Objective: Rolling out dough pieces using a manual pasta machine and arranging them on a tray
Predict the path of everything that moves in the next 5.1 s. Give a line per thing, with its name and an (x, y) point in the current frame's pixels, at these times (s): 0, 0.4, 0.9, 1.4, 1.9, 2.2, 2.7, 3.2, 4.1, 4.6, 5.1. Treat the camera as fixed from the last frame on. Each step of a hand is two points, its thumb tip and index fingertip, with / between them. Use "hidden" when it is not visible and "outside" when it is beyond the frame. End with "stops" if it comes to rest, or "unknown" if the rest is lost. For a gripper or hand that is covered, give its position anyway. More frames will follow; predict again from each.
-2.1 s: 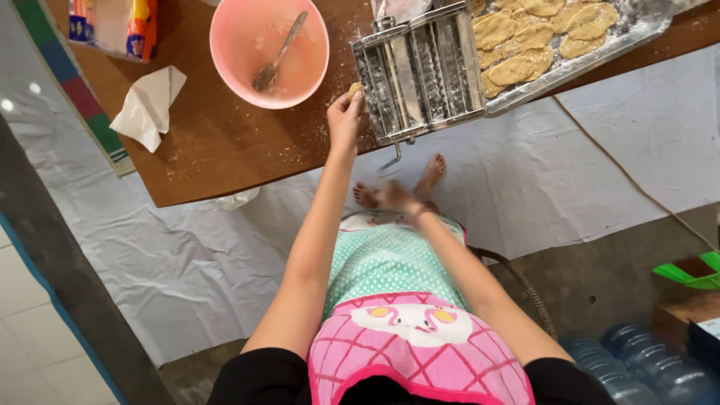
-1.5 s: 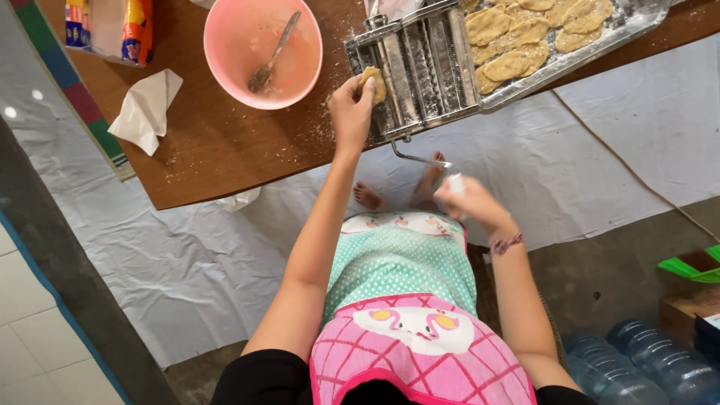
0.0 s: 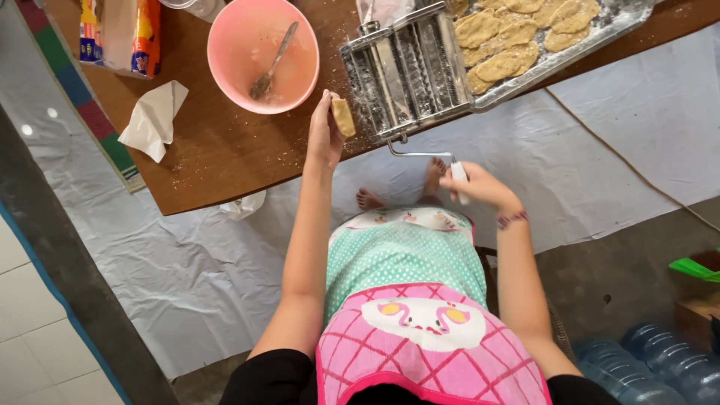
flat round dough piece: (343, 117) (417, 117) (530, 85) outside outside outside stops
flat oval dough piece: (498, 66) (498, 66) (498, 66) (498, 66) (498, 66) (498, 66) (498, 66) (491, 67) (532, 30) (450, 97) (365, 143)
pasta machine crank with white grip: (447, 158) (397, 169) (403, 165) stops
left hand: (328, 91)/(339, 102) (412, 87)/(420, 99) (534, 58)/(533, 65) (530, 56)/(524, 54) (510, 57)/(511, 61) (510, 72)/(511, 77) (515, 82)/(515, 79) (504, 90)/(505, 88) (521, 72)/(519, 65) (443, 100)/(446, 100) (368, 145)/(374, 146)
right hand: (436, 185)/(443, 181) (384, 186)/(397, 172) (543, 83)/(539, 80) (583, 5)/(586, 3) outside (557, 3)/outside (490, 79)/(483, 61) (484, 84)/(481, 62) (520, 32)/(518, 22) (442, 88)/(444, 79) (348, 24)/(378, 18)

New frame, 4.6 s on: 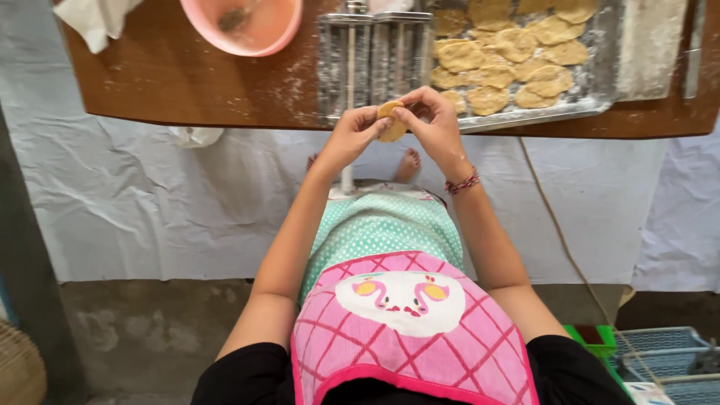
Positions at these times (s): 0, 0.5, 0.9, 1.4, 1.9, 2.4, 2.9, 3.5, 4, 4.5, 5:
flat oval dough piece: (391, 120) (293, 127) (301, 116) (327, 89) (335, 84) (334, 88) (337, 83) (343, 62) (339, 67) (334, 74) (347, 86)
pasta machine crank with white grip: (348, 174) (348, 174) (348, 174) (348, 174) (348, 174) (348, 174) (348, 174) (348, 174) (348, 174) (314, 162) (365, 168)
left hand: (392, 119)/(395, 121) (311, 132)/(318, 136) (317, 124)/(318, 133) (336, 101)/(342, 112) (339, 95)/(353, 101) (334, 96)/(348, 101) (335, 89)/(347, 96) (342, 71)/(349, 69) (339, 73)/(337, 70) (328, 74)/(325, 70) (338, 78)/(341, 86)
right hand: (394, 108)/(398, 100) (338, 5)/(372, 12) (339, 6)/(366, 10) (343, 8)/(361, 12) outside/(359, 11) outside/(369, 10) (360, 15)/(346, 12) (466, 2)/(463, 8) (353, 182)/(363, 177) (280, 193)/(286, 190) (365, 165)/(379, 163)

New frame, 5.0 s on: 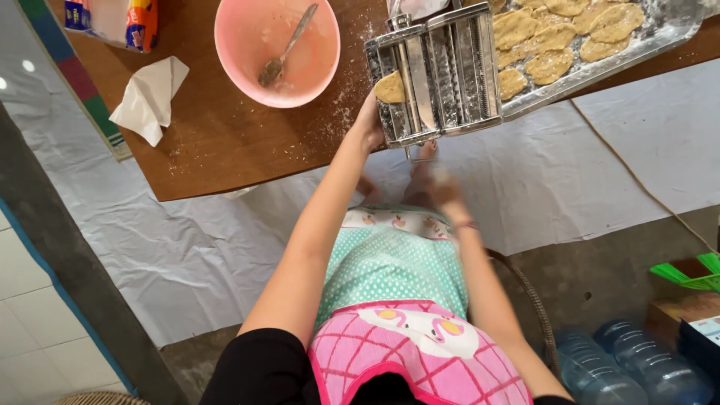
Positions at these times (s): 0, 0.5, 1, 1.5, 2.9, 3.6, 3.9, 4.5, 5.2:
flat oval dough piece: (389, 88) (389, 88) (369, 95) (358, 91) (388, 76) (378, 78) (368, 76) (378, 83) (356, 91)
pasta machine crank with white grip: (433, 164) (415, 191) (371, 177) (451, 166) (443, 177) (423, 158) (370, 179) (373, 177) (400, 170)
left hand: (381, 83)/(385, 89) (375, 89)/(378, 89) (363, 86)/(364, 87) (351, 83)/(353, 86) (393, 50)/(390, 62) (365, 59)/(363, 71) (349, 76)/(348, 74) (369, 82)/(383, 87) (351, 88)/(350, 88)
right hand: (433, 162)/(440, 153) (407, 235)/(409, 235) (352, 218)/(358, 212) (445, 189)/(452, 197) (434, 207)/(444, 214) (426, 171)/(432, 146) (345, 227)/(355, 229) (344, 210)/(354, 206) (352, 195)/(379, 172)

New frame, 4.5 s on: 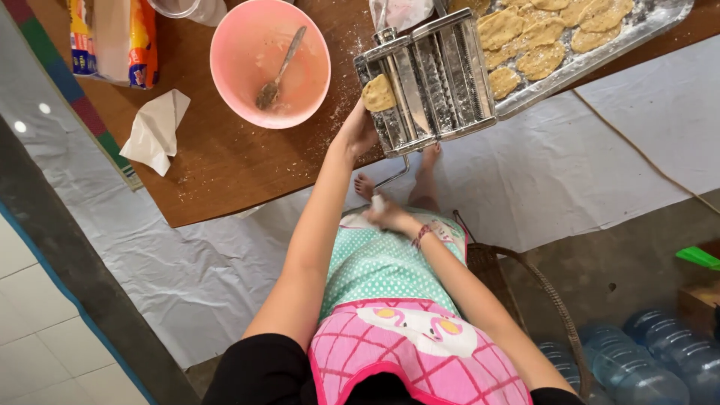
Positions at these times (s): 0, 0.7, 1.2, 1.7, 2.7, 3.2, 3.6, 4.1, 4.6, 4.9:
flat oval dough piece: (378, 93) (357, 104) (348, 101) (331, 102) (375, 80) (385, 79) (370, 89) (364, 97) (374, 99) (374, 99)
pasta machine crank with white grip: (380, 186) (406, 176) (411, 193) (402, 172) (373, 197) (386, 199) (439, 183) (371, 189) (450, 169) (372, 196)
left hand: (369, 93)/(382, 97) (351, 101)/(351, 101) (346, 92)/(346, 93) (334, 94)/(332, 92) (382, 74)/(378, 79) (391, 72)/(389, 74) (361, 81)/(362, 85) (343, 111)/(338, 104) (366, 109)/(372, 113) (373, 96)/(385, 95)
right hand: (354, 220)/(364, 215) (361, 206)/(385, 181) (402, 236)/(408, 238) (400, 188)/(408, 181) (357, 239)/(369, 239) (374, 242)/(385, 242) (440, 216)/(446, 216) (351, 219)/(357, 227) (446, 187)/(451, 185) (353, 228)/(359, 234)

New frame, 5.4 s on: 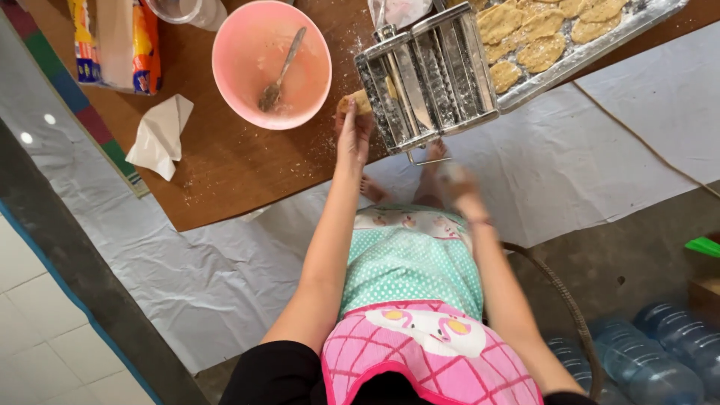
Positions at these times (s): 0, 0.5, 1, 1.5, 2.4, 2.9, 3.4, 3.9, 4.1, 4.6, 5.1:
flat oval dough piece: (356, 104) (360, 107) (355, 113) (350, 131) (351, 139) (363, 152) (358, 153) (354, 160) (346, 158) (343, 154) (357, 149)
pasta machine crank with white grip: (441, 161) (415, 187) (432, 159) (428, 174) (442, 183) (447, 184) (447, 185) (459, 172) (455, 168) (430, 163) (429, 151)
left hand: (353, 98)/(351, 101) (353, 101)/(347, 101) (347, 109)/(338, 111) (348, 107)/(338, 113) (364, 125)/(356, 123) (370, 134)/(367, 133) (359, 134)/(357, 133) (352, 139)/(351, 137) (351, 140)/(349, 137) (348, 138)/(345, 134) (364, 134)/(359, 127)
right hand: (440, 171)/(445, 155) (401, 238)/(407, 235) (423, 182)/(429, 177) (426, 191)/(426, 183) (444, 200)/(442, 201) (452, 192)/(456, 213) (454, 188)/(454, 205) (474, 167)/(472, 184) (469, 161)/(468, 178) (437, 156)/(434, 171) (431, 148)/(430, 160)

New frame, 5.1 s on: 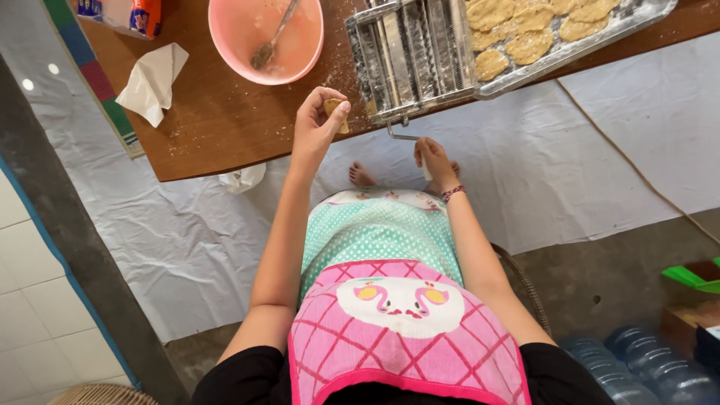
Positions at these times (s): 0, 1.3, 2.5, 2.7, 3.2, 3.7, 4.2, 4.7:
flat oval dough piece: (336, 114) (669, 110) outside outside outside outside outside outside
pasta machine crank with white grip: (414, 138) (435, 141) stops
left hand: (346, 103)/(344, 97) (719, 83)/(719, 73) outside outside outside outside outside outside
right hand: (419, 138)/(416, 149) (636, 121)/(636, 116) outside outside outside outside outside outside

